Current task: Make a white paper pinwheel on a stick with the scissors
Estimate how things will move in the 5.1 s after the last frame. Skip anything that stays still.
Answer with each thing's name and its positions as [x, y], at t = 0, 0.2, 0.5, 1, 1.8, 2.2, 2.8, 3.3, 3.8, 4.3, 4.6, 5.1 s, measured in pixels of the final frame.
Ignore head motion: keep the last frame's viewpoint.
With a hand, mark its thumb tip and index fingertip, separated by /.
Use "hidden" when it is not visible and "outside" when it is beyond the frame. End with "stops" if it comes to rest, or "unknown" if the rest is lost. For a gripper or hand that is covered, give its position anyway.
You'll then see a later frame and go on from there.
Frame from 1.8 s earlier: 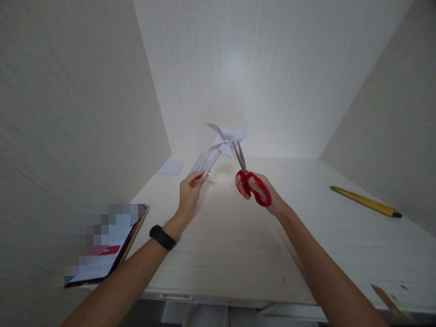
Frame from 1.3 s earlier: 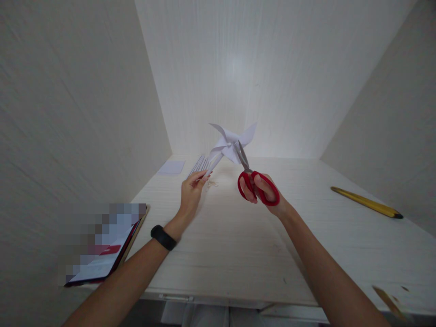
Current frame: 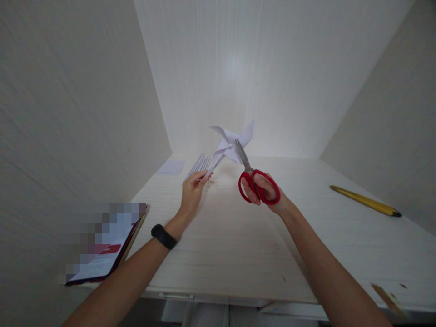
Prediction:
white paper pinwheel on a stick: [230, 145] [230, 145] [228, 146] [225, 143] [220, 140] [226, 143] [223, 144] [225, 143] [229, 144] [232, 145] stops
red-handled scissors: [251, 174] [251, 174] [254, 175] [252, 170] [242, 187] [240, 190] [240, 194] stops
left hand: [209, 176]/[212, 172] [209, 176]/[212, 172] [209, 176]/[211, 172] [209, 177]/[210, 171] [218, 183]/[218, 178] [223, 188]/[223, 184] [224, 190]/[224, 185] [225, 190]/[224, 186] [225, 190]/[226, 185] [226, 192]/[226, 188] stops
right hand: [253, 173]/[248, 193] [253, 173]/[253, 195] [257, 175]/[254, 193] [246, 168]/[249, 178] [247, 192]/[247, 190] [243, 192]/[245, 190] [241, 175]/[238, 177] [221, 166]/[221, 171] [242, 161]/[241, 166] [230, 140]/[227, 146] [229, 140]/[229, 143] [232, 142]/[231, 143]

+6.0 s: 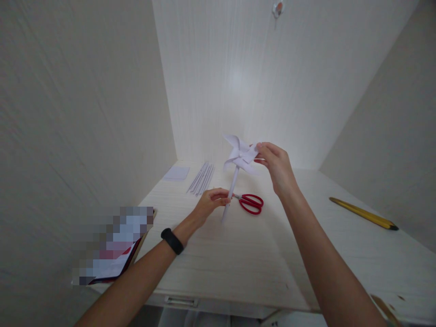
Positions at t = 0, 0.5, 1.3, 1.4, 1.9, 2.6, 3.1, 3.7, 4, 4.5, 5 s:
right hand: [256, 144]/[252, 149] [259, 144]/[262, 133] [253, 163]/[250, 157] [252, 163]/[250, 158] [250, 163]/[251, 160] [257, 159]/[252, 148] [241, 175]/[243, 166] [242, 171]/[237, 168] [250, 168]/[247, 161] [250, 148]/[252, 144] [249, 145]/[245, 144]

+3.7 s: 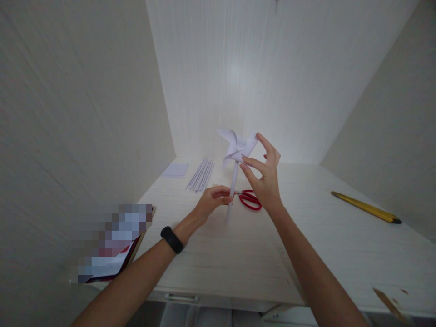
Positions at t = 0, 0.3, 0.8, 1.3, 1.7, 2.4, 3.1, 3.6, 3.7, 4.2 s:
white paper pinwheel on a stick: [238, 151] [238, 151] [241, 151] [242, 148] [243, 149] [233, 148] [236, 148] [233, 153] [225, 159] [220, 174]
left hand: [235, 199]/[234, 195] [233, 198]/[233, 194] [233, 198]/[231, 193] [234, 198]/[226, 194] [233, 198]/[223, 194] [231, 194]/[229, 191] [233, 195]/[232, 191] [208, 173]/[210, 171] [207, 173]/[209, 172] [209, 181]/[210, 168]
right hand: [241, 166]/[236, 163] [249, 163]/[246, 155] [249, 141]/[251, 138] [248, 139]/[244, 137] [253, 145]/[246, 142] [264, 148]/[263, 146] [233, 181]/[230, 187] [247, 176]/[237, 172] [248, 177]/[237, 173] [256, 180]/[247, 178]

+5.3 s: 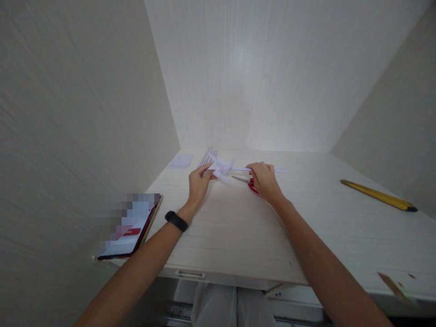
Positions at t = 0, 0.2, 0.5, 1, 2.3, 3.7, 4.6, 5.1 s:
white paper pinwheel on a stick: [221, 169] [221, 170] [221, 170] [221, 169] [221, 164] [209, 160] [206, 162] [212, 161]
left hand: [214, 169]/[216, 163] [215, 169]/[216, 164] [216, 169]/[216, 165] [215, 169]/[215, 163] [215, 167]/[213, 161] [208, 167]/[214, 168] [204, 164]/[212, 171] [207, 166]/[209, 164]
right hand: [253, 171]/[246, 170] [252, 172]/[245, 171] [252, 172]/[245, 171] [252, 171]/[246, 170] [254, 170]/[248, 168] [232, 180]/[230, 176] [231, 182]/[228, 178] [236, 179]/[233, 176]

